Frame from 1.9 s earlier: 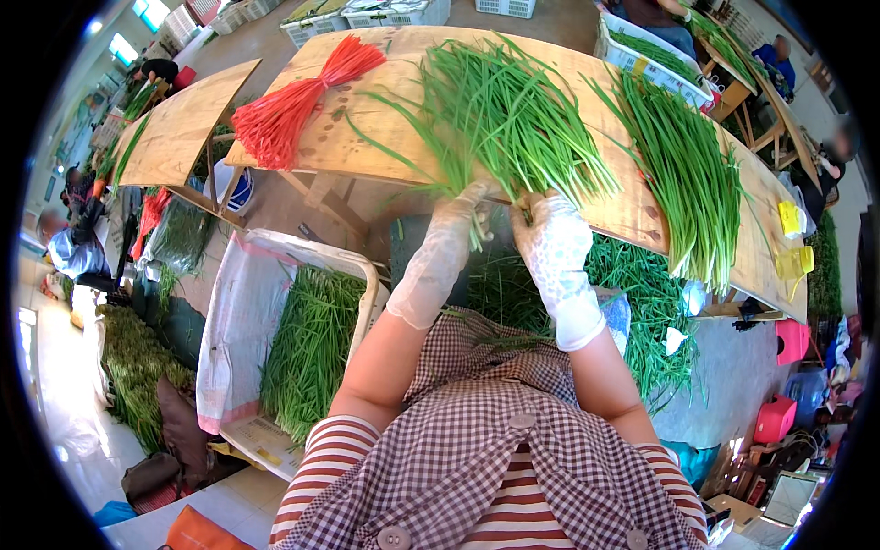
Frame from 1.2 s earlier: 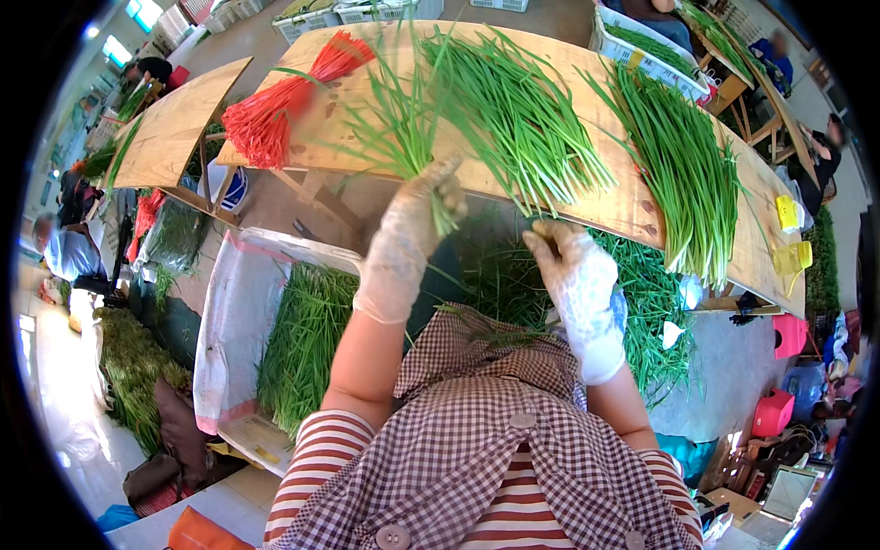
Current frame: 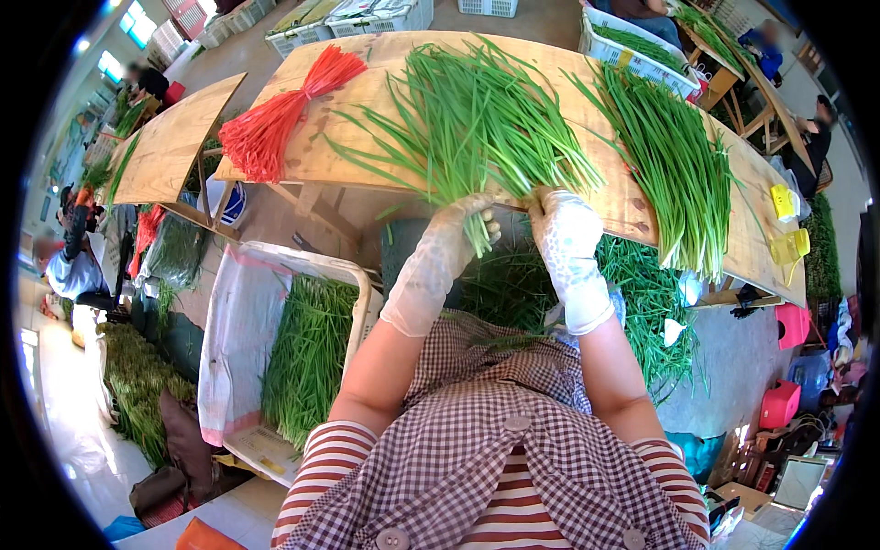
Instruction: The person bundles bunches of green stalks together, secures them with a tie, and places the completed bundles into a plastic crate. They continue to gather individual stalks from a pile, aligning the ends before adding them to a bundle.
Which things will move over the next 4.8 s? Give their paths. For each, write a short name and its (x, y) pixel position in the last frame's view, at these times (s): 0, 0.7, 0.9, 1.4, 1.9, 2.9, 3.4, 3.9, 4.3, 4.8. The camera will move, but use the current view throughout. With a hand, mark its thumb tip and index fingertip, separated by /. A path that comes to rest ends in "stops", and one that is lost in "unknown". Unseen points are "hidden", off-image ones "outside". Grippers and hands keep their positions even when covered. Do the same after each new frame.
bunch of green stalks: (448, 159) (448, 166) (453, 149) (434, 168) (426, 153) (457, 172) (457, 177) (464, 179) (531, 341) (479, 70)
left hand: (483, 197)/(494, 197) (485, 205)/(491, 195) (476, 187)/(487, 179) (490, 215)/(489, 208) (472, 183)/(479, 182) (498, 204)/(505, 201) (500, 227)/(508, 219) (476, 240)/(475, 246) (371, 219)/(360, 212) (485, 167)/(513, 157)
right hand: (528, 200)/(544, 195) (536, 202)/(537, 184) (527, 175)/(527, 168) (507, 242)/(507, 239) (544, 229)/(560, 219) (531, 239)/(533, 231) (508, 225)/(532, 202) (488, 249)/(487, 224) (609, 354)/(591, 330) (502, 188)/(500, 161)

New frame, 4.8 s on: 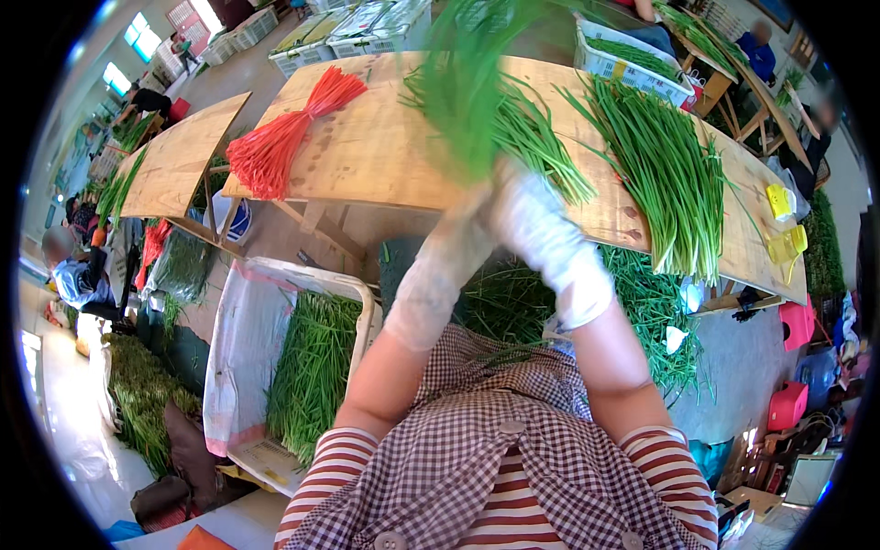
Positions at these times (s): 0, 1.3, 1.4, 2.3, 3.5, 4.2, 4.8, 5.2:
bunch of green stalks: (467, 89) (451, 185) (454, 185) (423, 173) (473, 183) (436, 175) (456, 173) (404, 161)
left hand: (476, 183)/(503, 172) (496, 228)/(493, 222) (503, 232)/(499, 224) (448, 195)/(463, 186) (515, 231)/(513, 221) (480, 203)/(486, 190) (506, 204)/(511, 203) (453, 189)/(453, 191)
right hand: (494, 202)/(490, 177) (513, 239)/(516, 241) (522, 243)/(522, 246) (500, 303)/(507, 285) (534, 239)/(525, 243) (549, 292)/(552, 287) (560, 215)/(570, 219) (571, 233)/(583, 234)

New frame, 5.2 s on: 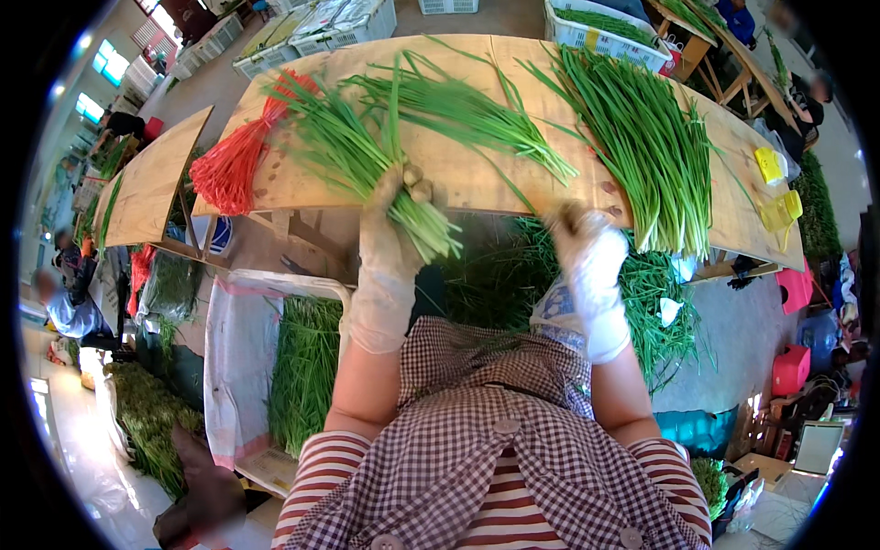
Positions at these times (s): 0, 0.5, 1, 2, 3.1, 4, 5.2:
bunch of green stalks: (360, 158) (408, 169) (432, 174) (423, 172) (441, 174) stops
left hand: (414, 181)/(415, 183) (462, 196)/(466, 195) (486, 217)/(482, 207) (468, 211)/(472, 208) (493, 220)/(487, 203) (489, 226)/(485, 211) (489, 229)/(486, 217)
right hand: (551, 215)/(564, 215) (554, 184)/(563, 179) (535, 218)/(525, 220) (554, 199)/(563, 197) (511, 231)/(510, 225) (505, 226)/(511, 225) (503, 243)/(505, 239)

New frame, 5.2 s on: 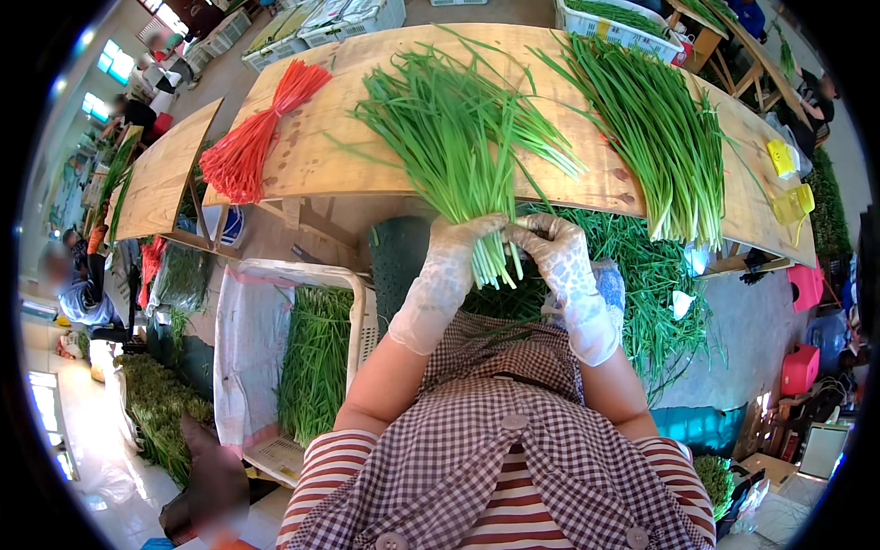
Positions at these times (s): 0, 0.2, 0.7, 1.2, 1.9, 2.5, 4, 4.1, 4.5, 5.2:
bunch of green stalks: (454, 165) (425, 163) (439, 167) (428, 162) (443, 164) (379, 110) (426, 151) (429, 153) (435, 151) (399, 152)
left hand: (498, 217)/(495, 205) (469, 202)/(473, 192) (485, 210)/(488, 200) (482, 187)/(483, 180) (495, 202)/(494, 191) (400, 127)/(427, 116) (480, 179)/(488, 172) (487, 181)/(498, 173) (488, 194)/(487, 184) (454, 183)/(459, 175)
right hand: (512, 231)/(514, 227) (532, 278)/(535, 272) (499, 222)/(504, 221) (559, 234)/(556, 219) (515, 217)/(511, 217) (547, 220)/(564, 202) (552, 201)/(538, 212) (543, 212)/(529, 224) (507, 202)/(502, 204) (522, 210)/(537, 209)

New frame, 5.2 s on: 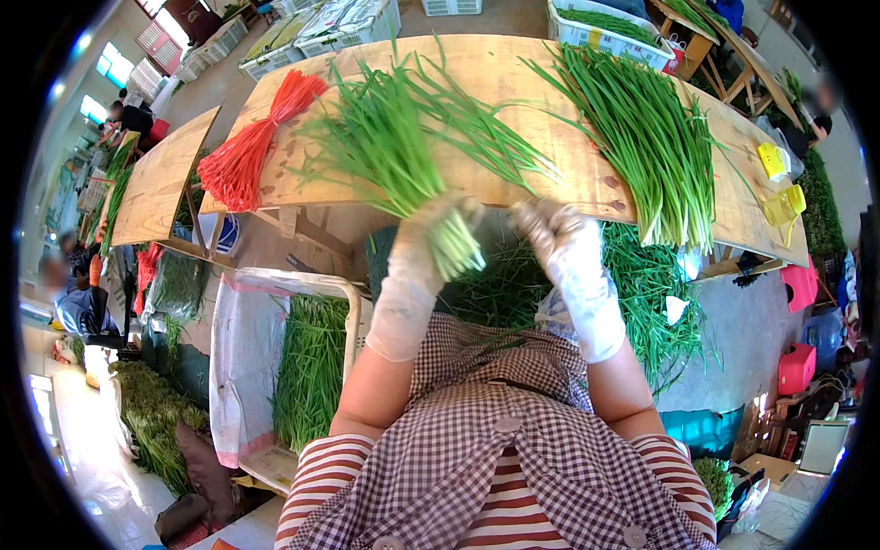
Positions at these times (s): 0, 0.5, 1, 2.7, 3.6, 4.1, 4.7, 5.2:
bunch of green stalks: (396, 162) (426, 171) (381, 147) (469, 165) (650, 136) hidden hidden hidden
left hand: (449, 193)/(454, 185) (485, 210)/(494, 204) (429, 167)/(433, 166) (540, 298)/(543, 266) (463, 227)/(449, 205) (525, 167)/(514, 135) (467, 348)/(463, 322) (517, 275)/(519, 248)
right hand: (516, 219)/(530, 218) (506, 230)/(505, 232) (561, 182)/(572, 185) (497, 250)/(504, 228) (648, 177)/(686, 168) (705, 163)/(728, 175) (714, 191)/(720, 189) (716, 181)/(719, 186)

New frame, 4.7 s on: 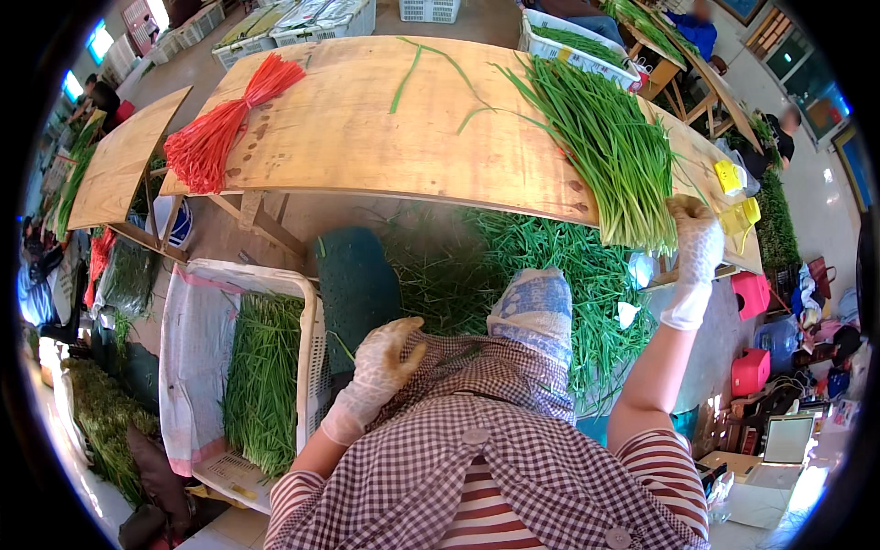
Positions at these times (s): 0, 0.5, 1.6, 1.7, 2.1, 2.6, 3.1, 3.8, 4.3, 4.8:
left hand: (427, 346)/(423, 320) (482, 270)/(485, 244) (614, 167)/(595, 132) (611, 172)/(594, 137) (608, 183)/(588, 133) (440, 249)/(437, 217) (358, 297)/(348, 274) (295, 334)/(292, 319) (295, 351)/(261, 344) (266, 364)/(259, 356)
right hand: (673, 197)/(678, 197) (675, 189)/(677, 194) (642, 177)/(642, 170) (636, 177)/(642, 170) (664, 183)/(663, 177) (626, 172)/(629, 168) (669, 207)/(679, 178) (325, 354)/(321, 349) (333, 358)/(336, 350) (241, 319)/(243, 281)

